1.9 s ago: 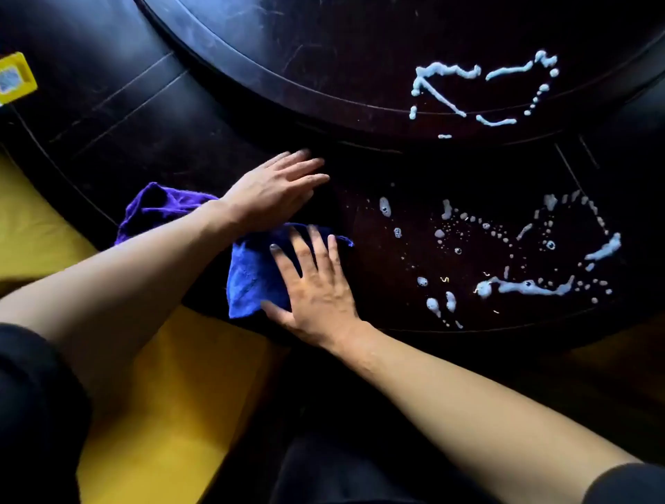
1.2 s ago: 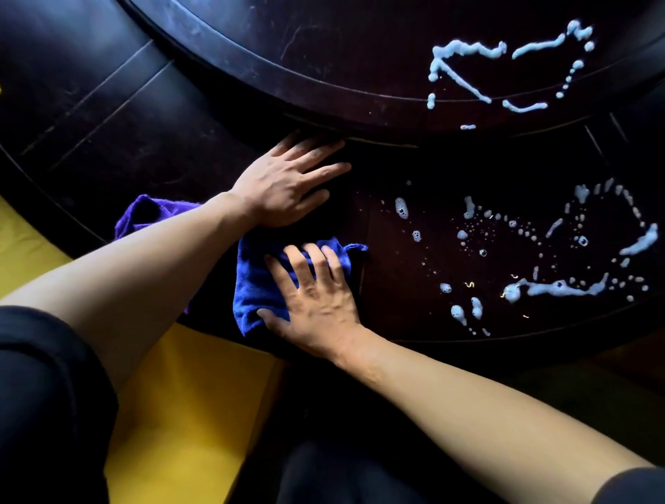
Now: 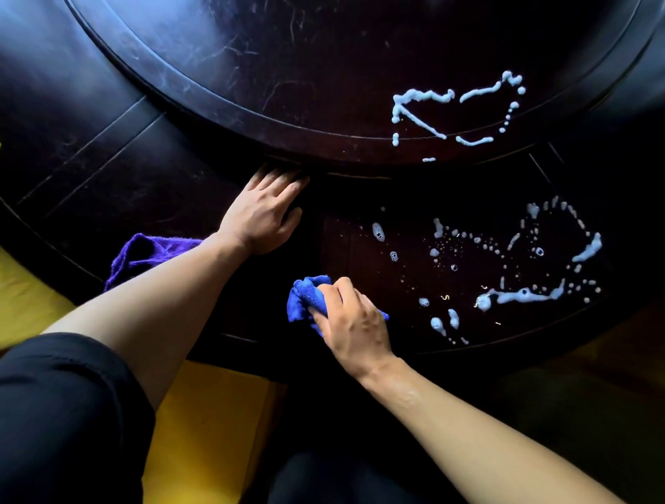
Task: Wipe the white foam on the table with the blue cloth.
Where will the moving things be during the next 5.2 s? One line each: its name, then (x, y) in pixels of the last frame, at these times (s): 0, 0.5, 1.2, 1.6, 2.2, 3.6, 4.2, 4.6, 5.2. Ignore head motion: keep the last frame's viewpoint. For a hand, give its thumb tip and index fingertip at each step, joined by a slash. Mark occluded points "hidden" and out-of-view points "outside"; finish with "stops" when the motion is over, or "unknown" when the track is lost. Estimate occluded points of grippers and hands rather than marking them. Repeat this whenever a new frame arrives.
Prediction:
blue cloth: (315, 301) (416, 207) (349, 209) (333, 315) (343, 290) (394, 297) (423, 266) (494, 217) (626, 186)
left hand: (296, 208)/(300, 176) (298, 207)/(301, 175) (298, 206)/(298, 176) (297, 208)/(300, 176) (297, 208)/(300, 175) (338, 248)/(326, 215) (337, 248)/(326, 216) (334, 238)/(331, 220) (466, 206)/(477, 180)
right hand: (314, 306)/(327, 293) (418, 199)/(427, 202) (355, 213)/(348, 205) (350, 318)/(334, 318) (363, 301)/(339, 304) (418, 285)/(389, 278) (443, 267)/(415, 262) (514, 214)/(500, 190) (651, 185)/(651, 159)

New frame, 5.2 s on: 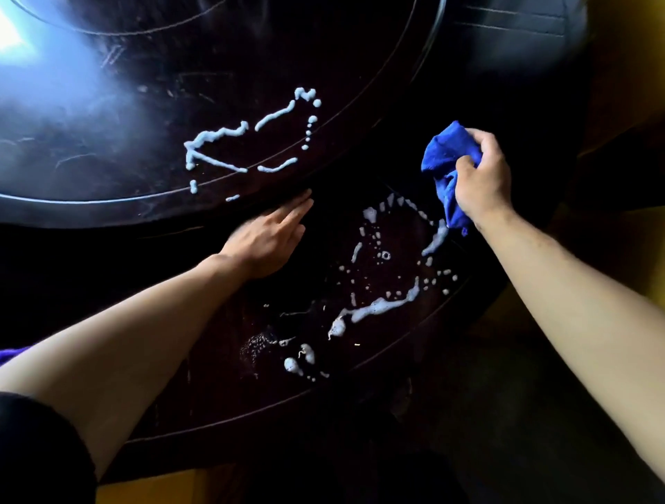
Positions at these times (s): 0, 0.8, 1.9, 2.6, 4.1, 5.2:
blue cloth: (450, 166) (320, 254) (424, 253) (351, 304) (362, 302) (291, 315)
left hand: (302, 228)/(309, 198) (296, 222)/(303, 196) (304, 224)/(306, 192) (303, 227)/(306, 193) (301, 222)/(306, 193) (189, 334)/(176, 306)
right hand: (467, 161)/(463, 134) (352, 246)/(332, 223) (446, 254)/(437, 224) (377, 306)/(360, 277) (379, 315)/(367, 288) (306, 297)/(281, 287)

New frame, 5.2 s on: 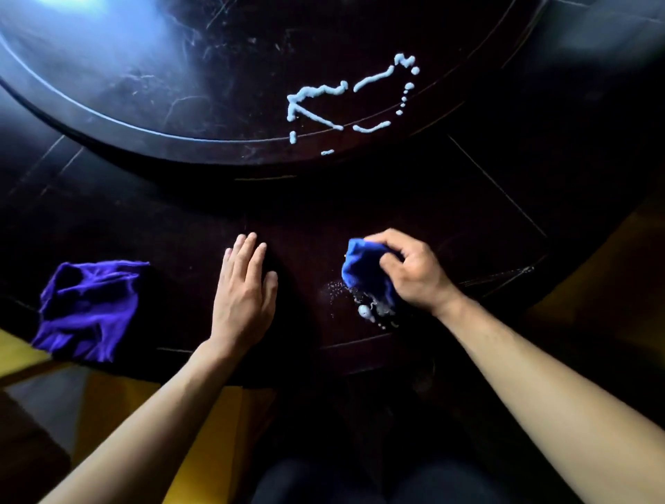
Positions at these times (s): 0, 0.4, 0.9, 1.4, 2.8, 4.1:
blue cloth: (367, 268) (315, 257) (341, 248) (360, 315) (409, 367) (380, 399)
left hand: (268, 275)/(257, 249) (262, 303)/(238, 279) stops
right hand: (383, 253)/(361, 241) (335, 258)/(311, 256) (354, 237)/(327, 237) (379, 309)/(354, 309) (427, 356)/(407, 350) (391, 407)/(375, 379)

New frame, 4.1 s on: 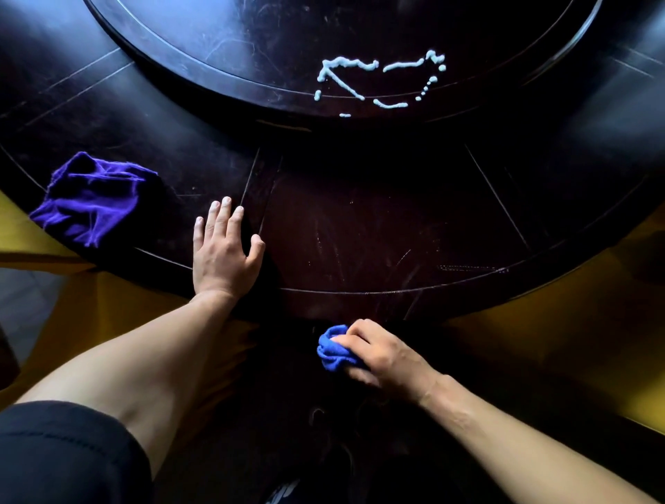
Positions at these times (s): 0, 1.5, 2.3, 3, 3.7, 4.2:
blue cloth: (336, 349) (337, 289) (313, 314) (326, 320) (355, 256) (336, 278)
right hand: (343, 360)/(336, 330) (339, 300)/(342, 281) (320, 307)/(318, 291) (328, 324)/(325, 312) (352, 266)/(355, 261) (336, 285)/(339, 284)

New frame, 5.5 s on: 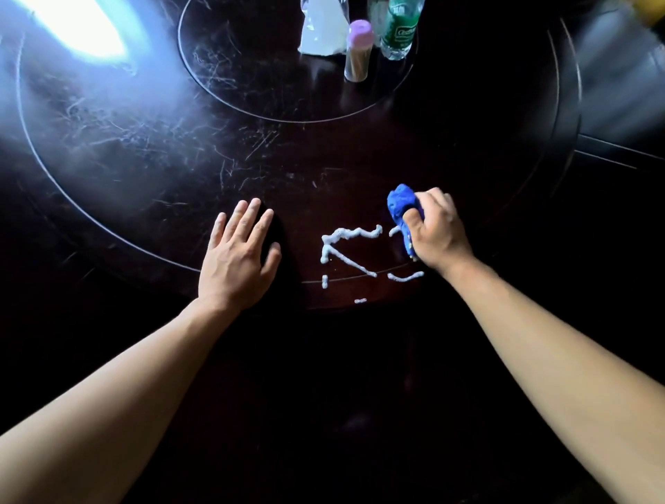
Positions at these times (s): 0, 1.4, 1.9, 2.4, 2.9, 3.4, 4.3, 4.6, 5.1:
blue cloth: (405, 211) (330, 329) (439, 222) (438, 217) (398, 174) (291, 315) (403, 200) (385, 231) (414, 191)
left hand: (273, 244)/(264, 209) (248, 243)/(255, 212) (249, 243)/(256, 212) (251, 243)/(256, 212) (257, 244)/(262, 212) (247, 243)/(255, 212) stops
right hand: (407, 212)/(407, 214) (324, 326)/(340, 326) (436, 220)/(451, 219) (427, 213)/(454, 199) (386, 175)/(396, 176) (290, 318)/(280, 299) (389, 196)/(397, 179) (367, 242)/(373, 220) (405, 180)/(413, 171)

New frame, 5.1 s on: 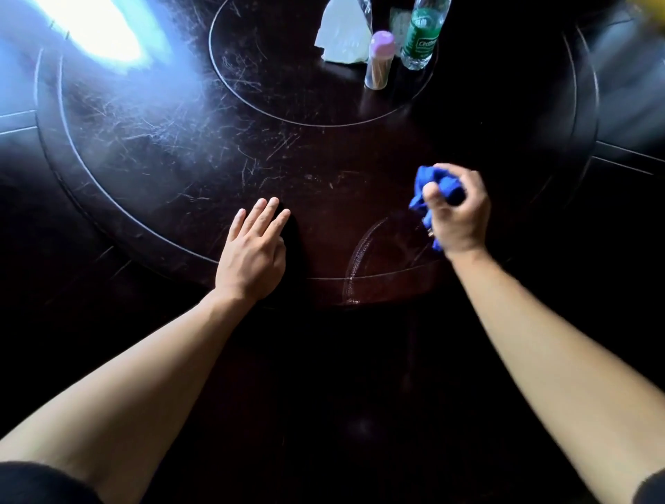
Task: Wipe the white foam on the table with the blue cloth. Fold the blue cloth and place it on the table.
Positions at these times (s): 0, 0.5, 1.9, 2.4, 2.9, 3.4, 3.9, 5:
blue cloth: (436, 192) (315, 296) (341, 236) (321, 318) (374, 334) (457, 477) outside outside
left hand: (274, 240)/(281, 210) (270, 239)/(277, 209) (270, 238)/(277, 208) (259, 235)/(265, 225) (267, 276)/(274, 251) (414, 470)/(432, 487) outside outside
right hand: (429, 181)/(435, 172) (314, 299)/(306, 281) (331, 244)/(328, 231) (316, 319)/(307, 302) (363, 339)/(366, 316) (440, 488)/(440, 437) outside outside

